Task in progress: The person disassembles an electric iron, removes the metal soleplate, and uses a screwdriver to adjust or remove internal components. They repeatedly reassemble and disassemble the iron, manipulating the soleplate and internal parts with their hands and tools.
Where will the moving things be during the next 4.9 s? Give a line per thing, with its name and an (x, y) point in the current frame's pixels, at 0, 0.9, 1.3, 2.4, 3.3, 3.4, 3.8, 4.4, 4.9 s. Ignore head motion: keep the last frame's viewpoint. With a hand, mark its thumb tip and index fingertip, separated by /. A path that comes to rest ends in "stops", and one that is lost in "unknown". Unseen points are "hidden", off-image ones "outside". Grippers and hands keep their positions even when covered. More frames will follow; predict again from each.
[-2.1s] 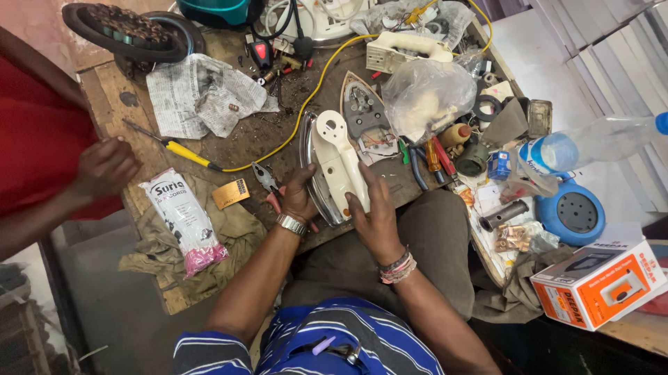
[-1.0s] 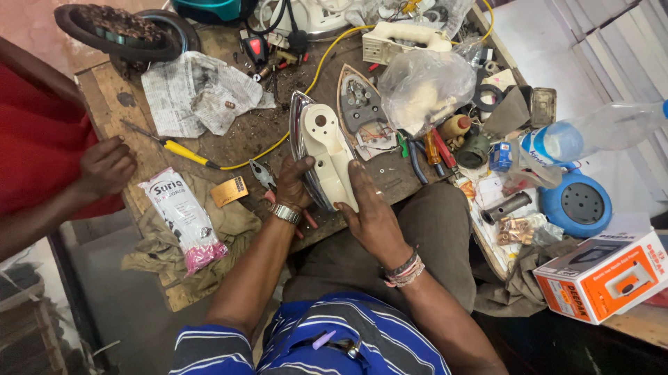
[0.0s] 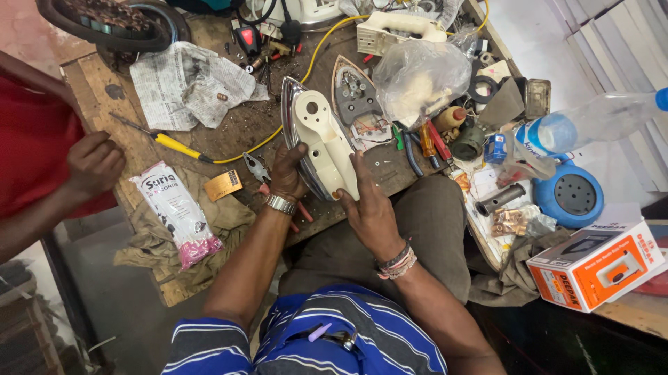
cream plastic iron handle: (325, 145) (400, 112) (398, 111) (352, 128) (335, 132) (333, 131) (331, 130) (356, 131) (387, 122)
chrome metal iron cover shell: (296, 138) (322, 133) (319, 128) (311, 125) (301, 120) (299, 115) (307, 102) (320, 130) (356, 107)
left hand: (303, 147)/(310, 132) (305, 129)/(310, 117) (302, 124)/(308, 110) (312, 125)/(321, 111) (319, 139)/(319, 119) (317, 139)/(318, 117) (315, 137)/(315, 108) (307, 126)/(327, 121) (364, 128)/(357, 95)
right hand: (338, 193)/(360, 151) (400, 159)/(403, 137) (410, 157)/(401, 140) (364, 177)/(389, 146) (350, 183)/(371, 147) (348, 182)/(368, 147) (344, 183)/(365, 146) (370, 162)/(390, 125) (389, 159)/(386, 130)

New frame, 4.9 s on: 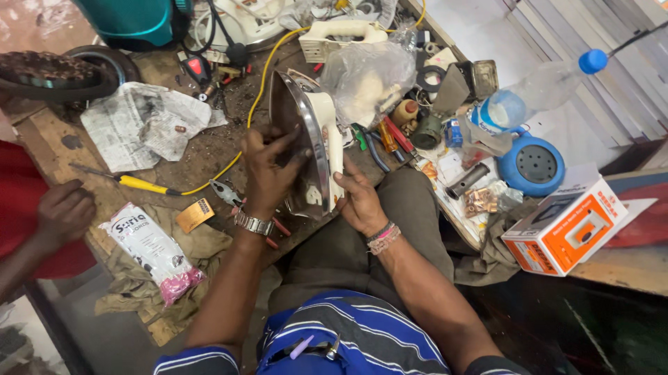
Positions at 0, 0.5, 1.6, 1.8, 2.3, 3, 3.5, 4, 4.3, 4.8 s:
cream plastic iron handle: (329, 146) (331, 195) (317, 207) (317, 206) (312, 166) (315, 169) (334, 160) (322, 130) (335, 112) (343, 157)
chrome metal iron cover shell: (299, 141) (315, 149) (305, 166) (302, 166) (280, 175) (260, 174) (268, 182) (293, 179) (281, 175) (281, 175)
left hand: (307, 158)/(295, 133) (318, 153)/(308, 130) (281, 151)/(279, 140) (277, 150)/(279, 141) (254, 158)/(276, 149) (232, 158)/(252, 149) (253, 175)/(242, 159) (267, 148)/(282, 143) (281, 132)/(294, 126) (273, 171)/(276, 160)
right hand: (336, 177)/(331, 151) (346, 171)/(326, 169) (335, 156)/(321, 161) (351, 153)/(326, 163) (327, 171)/(324, 158) (327, 176)/(329, 153) (342, 171)/(341, 154) (344, 160)/(344, 134) (349, 152)/(335, 127) (351, 165)/(358, 143)

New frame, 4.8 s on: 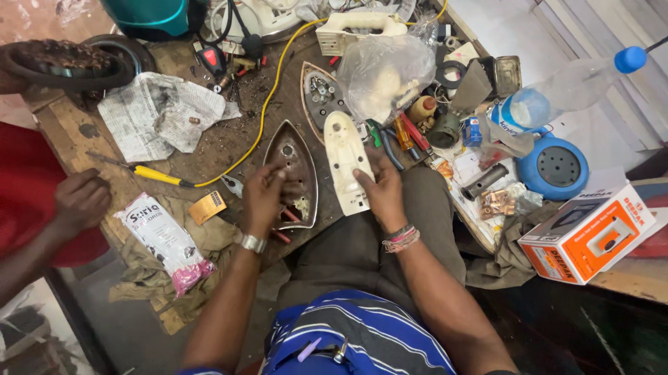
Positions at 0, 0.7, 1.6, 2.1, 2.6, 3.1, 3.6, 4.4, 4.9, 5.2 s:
cream plastic iron handle: (348, 162) (369, 137) (369, 137) (369, 137) (369, 137) (369, 137) (369, 137) (361, 134) (332, 146) (328, 142)
chrome metal iron cover shell: (291, 175) (291, 175) (287, 168) (312, 166) (333, 184) (333, 182) (326, 176) (316, 165) (307, 161) (302, 155)
left hand: (282, 174)/(285, 164) (324, 186)/(332, 172) (320, 176)/(305, 171) (279, 167)/(291, 161) (308, 174)/(326, 169) (309, 173)/(327, 169) (300, 166)/(318, 162) (290, 157)/(307, 150) (296, 151)/(318, 144) (290, 146)/(310, 139)
right hand: (354, 172)/(361, 151) (338, 199)/(332, 178) (355, 177)/(356, 166) (347, 175)/(347, 162) (333, 175)/(334, 158) (335, 169)/(334, 157) (393, 132)/(400, 112) (369, 156)/(376, 114) (339, 163)/(345, 125) (334, 160)/(340, 120)

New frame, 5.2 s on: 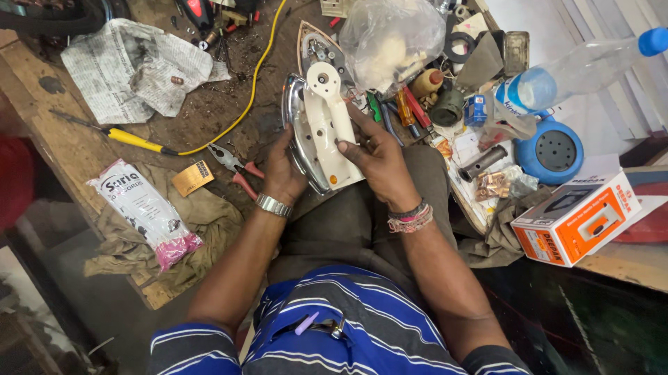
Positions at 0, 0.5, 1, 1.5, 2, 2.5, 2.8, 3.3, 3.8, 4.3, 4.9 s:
cream plastic iron handle: (331, 127) (320, 104) (311, 114) (314, 117) (308, 119) (321, 139) (313, 120) (329, 99) (326, 96) (327, 138) (327, 184)
chrome metal iron cover shell: (301, 138) (294, 128) (286, 123) (284, 117) (281, 118) (298, 102) (272, 108) (297, 100) (297, 105) (316, 118) (331, 136)
left hand: (287, 127)/(308, 119) (281, 119)/(301, 110) (273, 114)/(287, 102) (292, 122)/(296, 113) (298, 128)/(296, 110) (307, 144)/(301, 119) (301, 130)/(290, 116) (315, 145)/(298, 132) (333, 173)/(319, 113) (347, 182)/(328, 117) (317, 135)/(306, 104)
right hand: (337, 147)/(344, 104) (333, 130)/(338, 85) (321, 138)/(325, 94) (326, 140)/(327, 96) (323, 146)/(328, 107) (334, 144)/(334, 108) (344, 148)/(344, 133) (307, 158)/(323, 119) (323, 152)/(325, 120) (329, 146)/(334, 123) (339, 154)/(342, 128)

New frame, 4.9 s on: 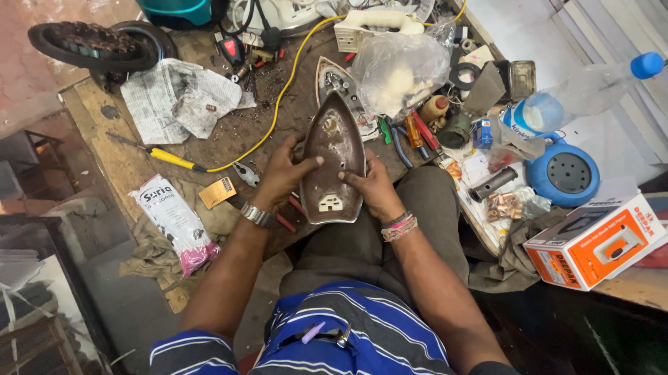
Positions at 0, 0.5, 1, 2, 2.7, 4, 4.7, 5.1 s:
cream plastic iron handle: (331, 203) (333, 205) (333, 203) (328, 205) (322, 199) (338, 191) stops
chrome metal iron cover shell: (333, 159) (327, 164) (326, 163) (322, 167) (310, 163) (332, 151) (339, 156) (338, 158)
green-handled screwdriver: hidden hidden hidden hidden hidden (364, 153) (357, 159) (351, 160)
small tan bottle with red cap: (433, 108) (433, 108) (433, 108) (433, 108) (435, 99) (441, 93) stops
left hand: (320, 158)/(312, 131) (316, 165)/(309, 138) (314, 165)/(305, 136) (312, 172)/(300, 143) (298, 165)/(286, 139) (320, 155)/(307, 119) (328, 160)/(314, 118) (326, 162)/(312, 119)
right hand: (341, 175)/(344, 152) (337, 176)/(338, 156) (336, 169)/(336, 156) (333, 173)/(332, 163) (418, 129)/(415, 118) (359, 156)/(367, 144) (353, 163)/(359, 150) (352, 172)/(349, 153)

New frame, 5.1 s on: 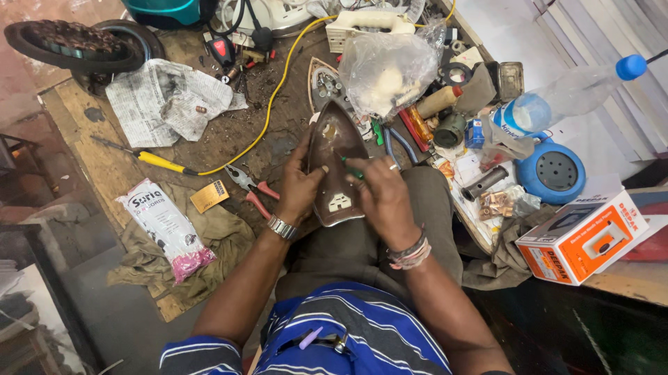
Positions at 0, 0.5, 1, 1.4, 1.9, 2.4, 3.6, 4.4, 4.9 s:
cream plastic iron handle: (339, 202) (335, 206) (333, 207) (333, 207) (302, 197) (300, 199) (317, 205) stops
chrome metal iron cover shell: (337, 165) (335, 169) (332, 168) (332, 169) (287, 159) (286, 160) (311, 164) stops
green-handled screwdriver: (353, 169) (347, 168) (357, 148) (351, 155) (400, 143) (345, 166) (353, 156) (305, 151) (345, 133)
left hand: (326, 170)/(311, 126) (324, 175)/(313, 132) (318, 174)/(307, 135) (319, 174)/(308, 134) (274, 164)/(261, 137) (273, 166)/(259, 135) (298, 169)/(290, 137) (293, 170)/(285, 141) (295, 169)/(284, 135)
right hand: (354, 181)/(352, 162) (344, 177)/(342, 158) (348, 154)/(351, 142) (342, 157)/(344, 147) (392, 146)/(397, 140) (351, 173)/(343, 161) (355, 162)/(353, 155) (315, 149)/(307, 143) (342, 140)/(344, 132)

